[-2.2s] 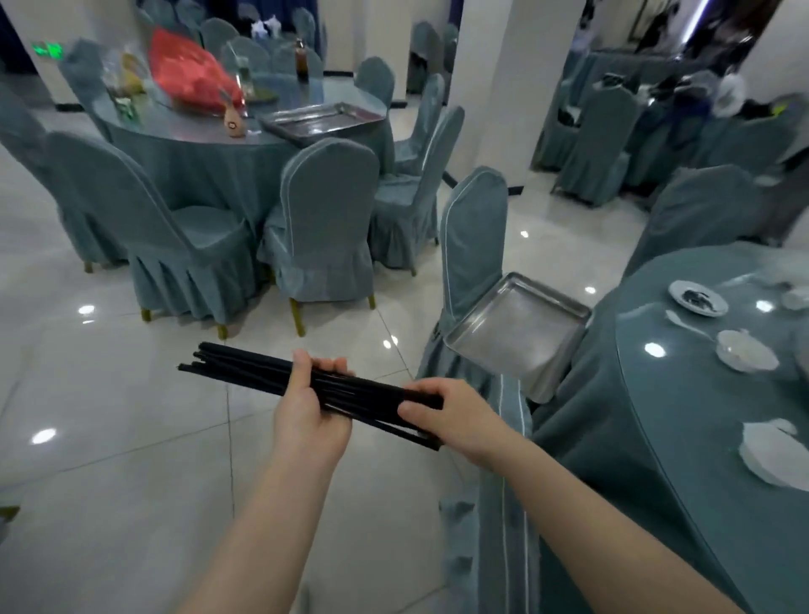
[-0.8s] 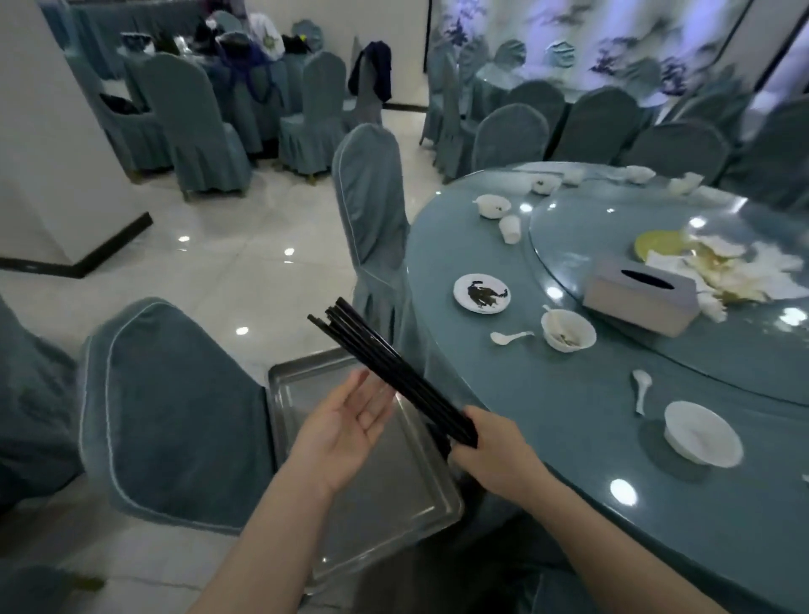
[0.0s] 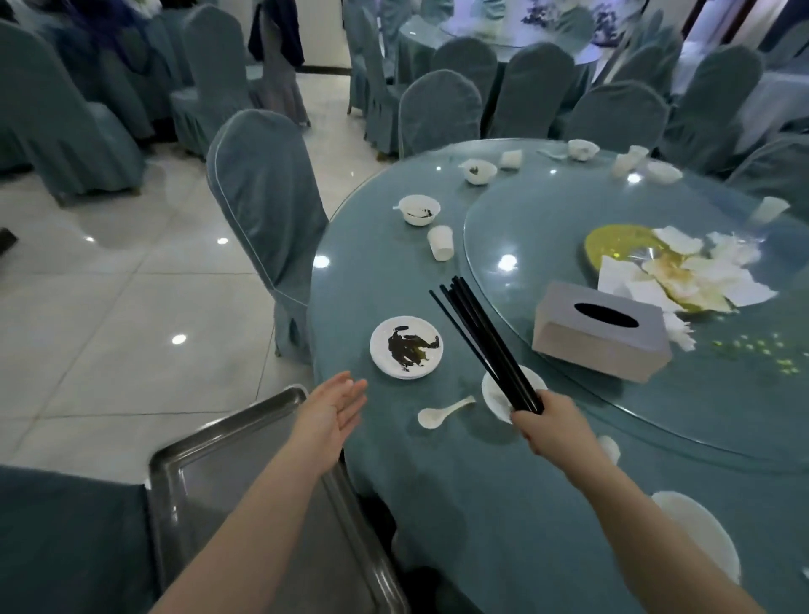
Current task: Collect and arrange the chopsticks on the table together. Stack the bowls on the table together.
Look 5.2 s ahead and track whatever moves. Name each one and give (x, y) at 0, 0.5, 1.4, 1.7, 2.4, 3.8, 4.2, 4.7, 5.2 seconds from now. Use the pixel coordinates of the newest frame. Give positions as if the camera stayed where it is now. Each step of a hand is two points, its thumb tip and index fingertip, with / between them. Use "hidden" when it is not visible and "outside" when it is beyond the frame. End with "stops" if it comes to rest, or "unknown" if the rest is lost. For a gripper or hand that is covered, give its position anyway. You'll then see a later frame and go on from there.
bundle of black chopsticks: (490, 347) (460, 297) (440, 318) stops
white bowl: (506, 395) (506, 395) (506, 395) (506, 395) (506, 395) (571, 458) (682, 532) (637, 526) outside
white spoon with food residue: (505, 387) (505, 387) (505, 387) (497, 376) (447, 398) stops
left hand: (354, 383)/(355, 374) (413, 439)/(354, 379) (409, 435)/(352, 375) (410, 434)/(353, 376) (390, 439)/(356, 380) (537, 450)/(545, 438) (568, 467)/(575, 463) (528, 496)/(533, 487) outside
right hand: (518, 418)/(522, 424) (496, 329)/(497, 331) (494, 332)/(491, 324) (511, 384)/(509, 383) (450, 389)/(451, 390) (605, 472)/(605, 462) (733, 564)/(736, 559) (680, 567)/(675, 558) outside

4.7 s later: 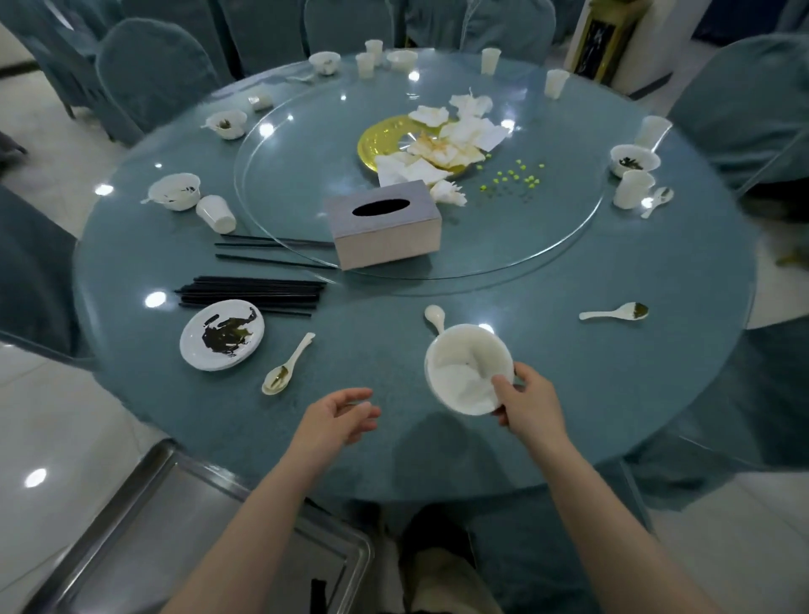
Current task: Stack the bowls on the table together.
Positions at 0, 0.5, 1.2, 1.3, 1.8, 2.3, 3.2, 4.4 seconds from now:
white bowl: (468, 368) (485, 576) outside outside outside outside outside outside
left hand: (368, 404)/(372, 393) (432, 613)/(441, 531) outside outside outside outside outside outside
right hand: (499, 380)/(492, 376) (538, 592)/(526, 574) outside outside outside outside outside (671, 144)/(679, 154)

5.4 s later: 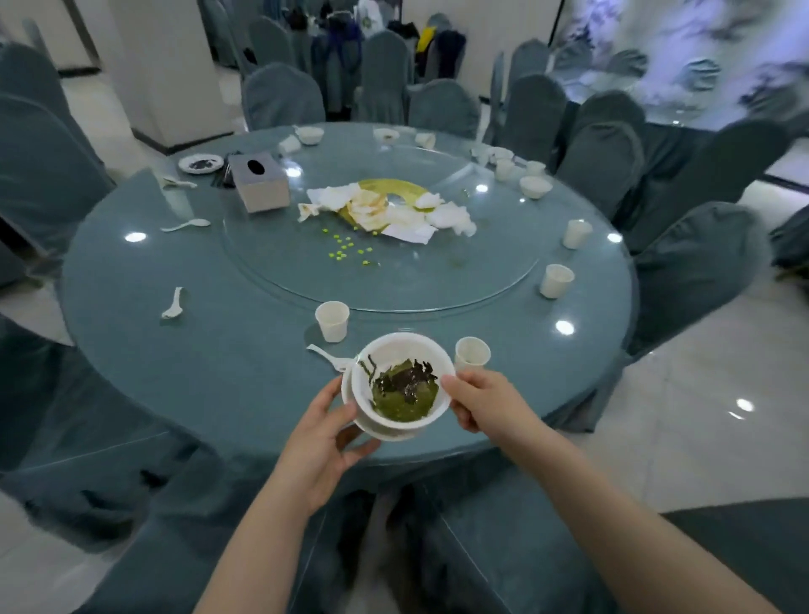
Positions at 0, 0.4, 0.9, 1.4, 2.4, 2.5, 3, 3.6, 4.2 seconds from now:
white bowl with green sauce: (402, 380) (605, 438) outside outside outside outside (753, 166) (667, 157) (623, 167)
left hand: (362, 401)/(359, 375) (561, 401)/(581, 404) outside outside outside outside (768, 169)/(757, 168) (682, 161)/(675, 159) (635, 172)/(630, 170)
right hand: (441, 377)/(450, 403) (646, 451)/(641, 435) outside outside outside outside outside (675, 145)/(673, 145) (577, 173)/(578, 179)

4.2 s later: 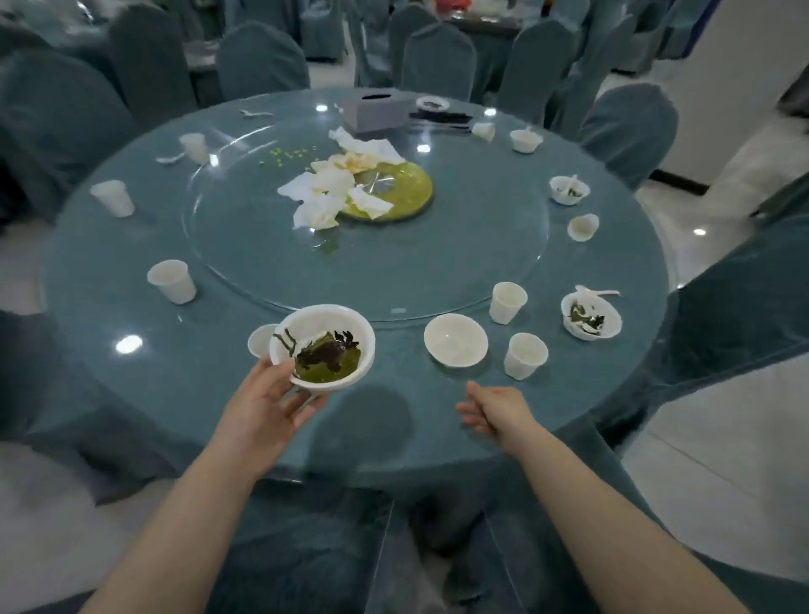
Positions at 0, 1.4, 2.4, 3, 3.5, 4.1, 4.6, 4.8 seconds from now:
shallow white bowl: (455, 341) (409, 361) (431, 357) (602, 469) hidden hidden hidden hidden
white bowl with leafy scraps: (590, 317) (590, 317) (594, 318) (741, 484) outside outside outside outside
left hand: (295, 362)/(299, 349) (396, 376)/(386, 344) (457, 355)/(446, 331) (769, 541)/(746, 497) outside outside outside outside
right hand: (467, 384)/(465, 399) (502, 359)/(492, 366) (606, 338)/(608, 356) outside outside outside outside outside

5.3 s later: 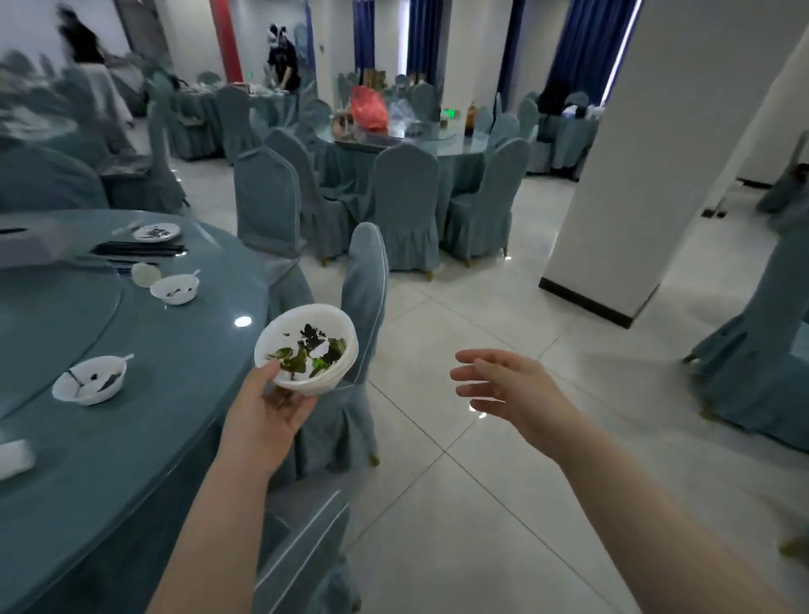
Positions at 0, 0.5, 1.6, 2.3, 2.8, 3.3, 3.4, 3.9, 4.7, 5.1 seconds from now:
white bowl with leafy scraps: (306, 348) (289, 286) (87, 335) (65, 315) (99, 269) (107, 270) (108, 269) (110, 269) (111, 264) (102, 273)
white soup spoon: (106, 373) (106, 373) (106, 373) (133, 320) (183, 291) (176, 286) (172, 286) (173, 292) (179, 275) (179, 275)
left hand: (279, 362)/(286, 354) (253, 326)/(257, 322) (75, 406)/(63, 403) (59, 375)/(54, 373) (84, 318)/(87, 318) (91, 318)/(92, 317) (92, 319)/(93, 316) (91, 310)/(90, 320) (92, 306)/(94, 312) (84, 317)/(85, 324)
right hand: (473, 363)/(457, 359) (371, 269)/(362, 272) (145, 337)/(150, 342) (161, 304)/(163, 306) (197, 270)/(206, 276) (182, 268)/(200, 269) (178, 269)/(196, 271) (187, 273)/(191, 277) (197, 272)/(203, 270) (188, 284)/(180, 283)

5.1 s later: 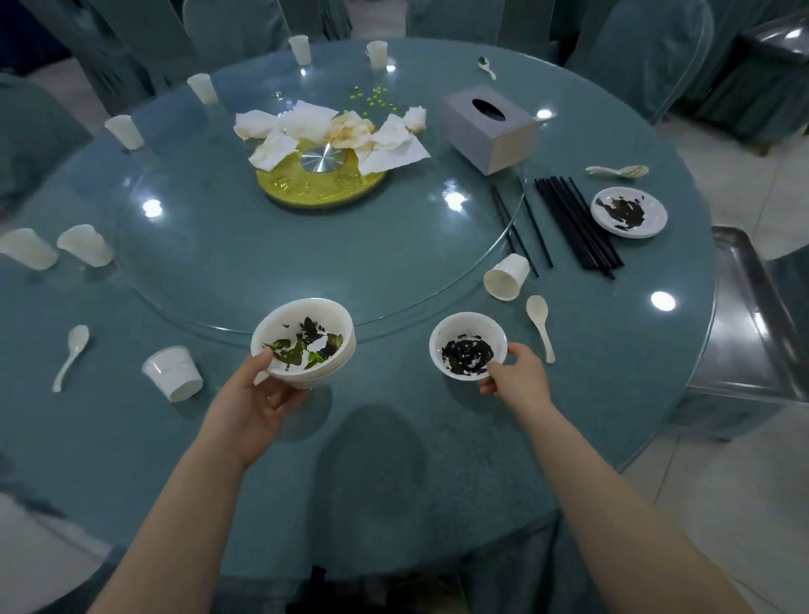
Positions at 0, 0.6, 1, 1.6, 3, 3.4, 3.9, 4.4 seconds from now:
white bowl with leafy scraps: (303, 341) (129, 434) (129, 474) outside hidden hidden hidden hidden
white bowl with black leftovers: (468, 346) (285, 376) (277, 389) outside outside outside (738, 305) (646, 297)
left hand: (275, 351)/(288, 347) (93, 467)/(111, 456) (93, 506)/(107, 490) outside/(261, 604) outside outside (725, 326)/(724, 324) (625, 321)/(624, 313)
right hand: (495, 368)/(496, 351) (314, 373)/(320, 351) (316, 405)/(303, 394) outside/(380, 612) outside outside (765, 270)/(762, 276) (657, 260)/(660, 268)

